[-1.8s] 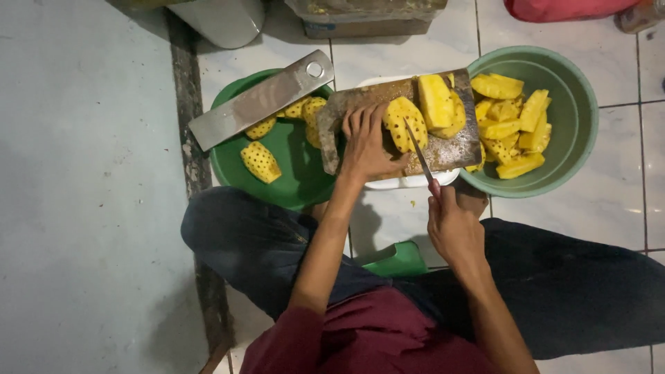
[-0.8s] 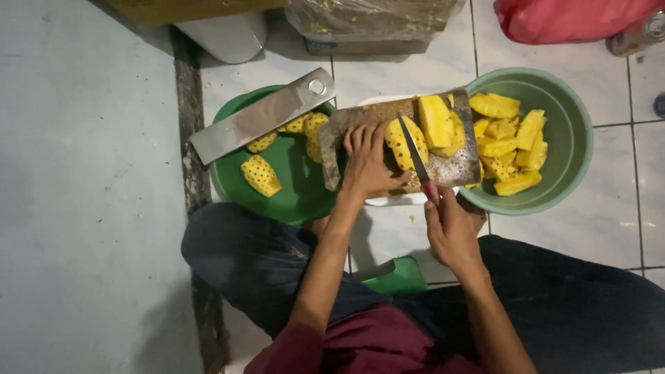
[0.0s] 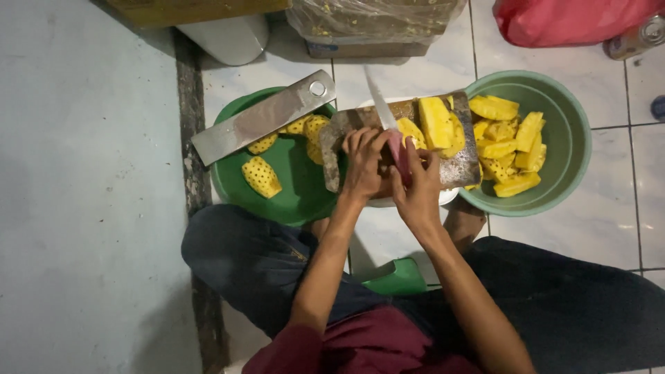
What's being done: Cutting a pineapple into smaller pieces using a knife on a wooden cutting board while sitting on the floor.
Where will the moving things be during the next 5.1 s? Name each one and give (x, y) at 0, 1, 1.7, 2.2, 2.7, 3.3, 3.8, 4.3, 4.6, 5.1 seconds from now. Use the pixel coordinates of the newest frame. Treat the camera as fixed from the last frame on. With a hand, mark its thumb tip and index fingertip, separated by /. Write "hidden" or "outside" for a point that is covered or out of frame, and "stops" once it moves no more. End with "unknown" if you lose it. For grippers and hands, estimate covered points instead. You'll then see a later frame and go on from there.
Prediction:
knife with pink handle: (390, 125) (380, 125) (382, 127) (373, 129) (404, 124) (435, 159) (423, 173) (421, 177) (418, 169) (419, 174)
left hand: (400, 167)/(394, 129) (396, 168)/(391, 141) (397, 167)/(392, 146) (379, 155)/(383, 144) (400, 168)/(416, 139) (413, 173)/(389, 124) (406, 177)/(386, 129) stops

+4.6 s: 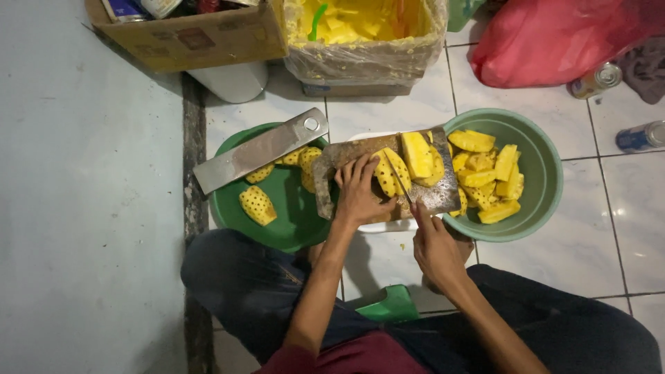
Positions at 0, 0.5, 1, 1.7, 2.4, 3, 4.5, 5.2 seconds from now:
knife with pink handle: (407, 194) (409, 199) (406, 202) (406, 208) (408, 202) (404, 192) (412, 227) (401, 189)
right hand: (419, 231)/(416, 201) (422, 233)/(416, 203) (413, 231)/(410, 204) (419, 246)/(414, 218) (418, 238)/(415, 210) (415, 227)/(407, 201) (421, 269)/(422, 241) (402, 207)/(400, 182)

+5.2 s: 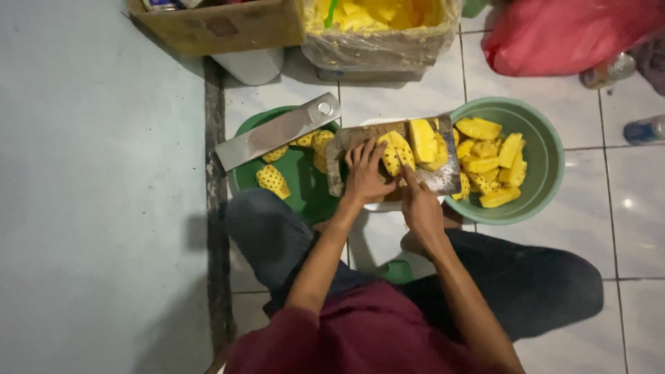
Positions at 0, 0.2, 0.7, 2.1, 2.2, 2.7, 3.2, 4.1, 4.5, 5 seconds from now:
knife with pink handle: (404, 173) (406, 175) (417, 208) (419, 210) (414, 200) (406, 179) (412, 192) (417, 182) (417, 186) (416, 193)
right hand: (404, 189)/(404, 166) (410, 199)/(409, 175) (425, 249)/(424, 218) (423, 255)/(425, 220) (417, 237)/(421, 210) (410, 199)/(406, 173) (416, 223)/(416, 192) (422, 213)/(422, 185) (422, 220)/(422, 184) (421, 226)/(422, 199)

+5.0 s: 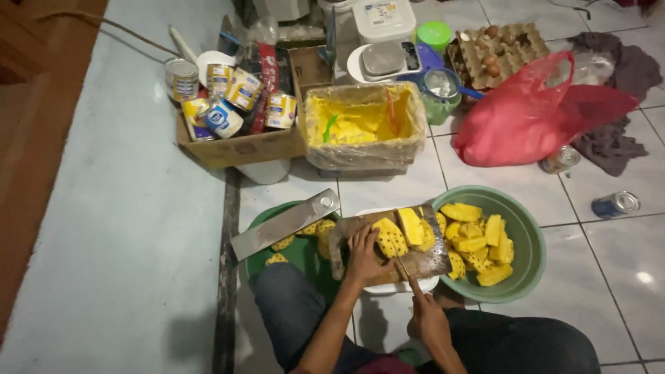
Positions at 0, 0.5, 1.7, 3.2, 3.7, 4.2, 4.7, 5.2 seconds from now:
knife with pink handle: (407, 273) (398, 261) (404, 272) (395, 271) (395, 261) (394, 272) (392, 264) (398, 273)
right hand: (415, 305)/(413, 278) (403, 284)/(399, 260) (408, 298)/(408, 276) (399, 298)/(399, 266) (398, 285)/(396, 256) (396, 300)/(397, 272) (397, 295)/(396, 268) (403, 304)/(401, 277)

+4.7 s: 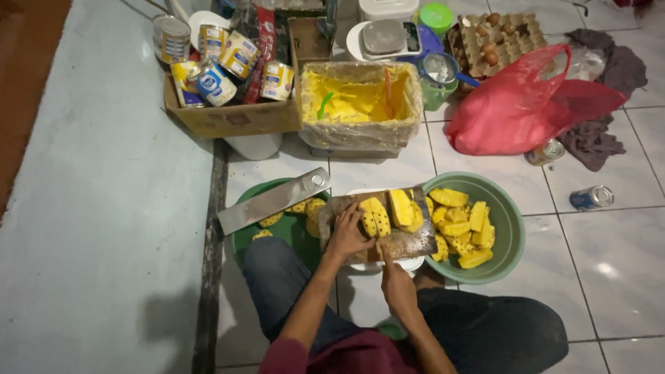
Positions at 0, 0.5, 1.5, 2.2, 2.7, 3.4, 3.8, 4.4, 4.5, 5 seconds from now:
knife with pink handle: (380, 241) (386, 249) (384, 246) (387, 249) (382, 233) (386, 247) (390, 253) (392, 256) (394, 263) (386, 241)
left hand: (374, 240)/(363, 211) (376, 241)/(364, 213) (377, 240)/(365, 213) (378, 236)/(365, 211) (374, 240)/(367, 210) (381, 234)/(362, 196) (382, 242)/(366, 202) stops
right hand: (384, 271)/(384, 244) (390, 278)/(389, 253) (388, 270)/(388, 248) (392, 281)/(392, 254) (388, 261)/(384, 233) (395, 281)/(392, 252) (396, 288)/(394, 259) (400, 291)/(396, 265) (404, 303)/(399, 273) (390, 257)/(384, 235)

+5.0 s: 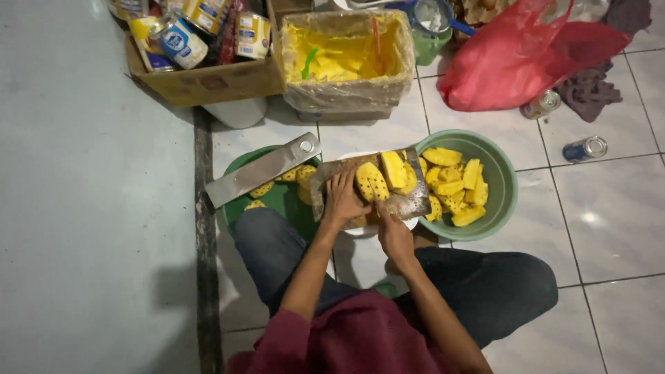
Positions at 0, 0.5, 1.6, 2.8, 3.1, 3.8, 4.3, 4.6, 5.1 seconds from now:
knife with pink handle: (378, 208) (390, 228) (382, 204) (391, 218) (384, 205) (385, 212) (394, 225) (385, 208) (382, 194)
left hand: (370, 209)/(357, 167) (375, 204)/(355, 165) (374, 200)/(359, 164) (377, 197)/(360, 162) (376, 198)/(359, 163) (376, 197)/(360, 162) (377, 196)/(360, 161) (376, 196)/(361, 161) (371, 196)/(361, 161)
right hand: (383, 223)/(376, 202) (400, 263)/(396, 235) (387, 231)/(385, 209) (396, 249)/(393, 224) (388, 230)/(387, 207) (390, 241)/(388, 216) (401, 262)/(399, 233) (388, 235)/(388, 214) (384, 215)/(383, 192)

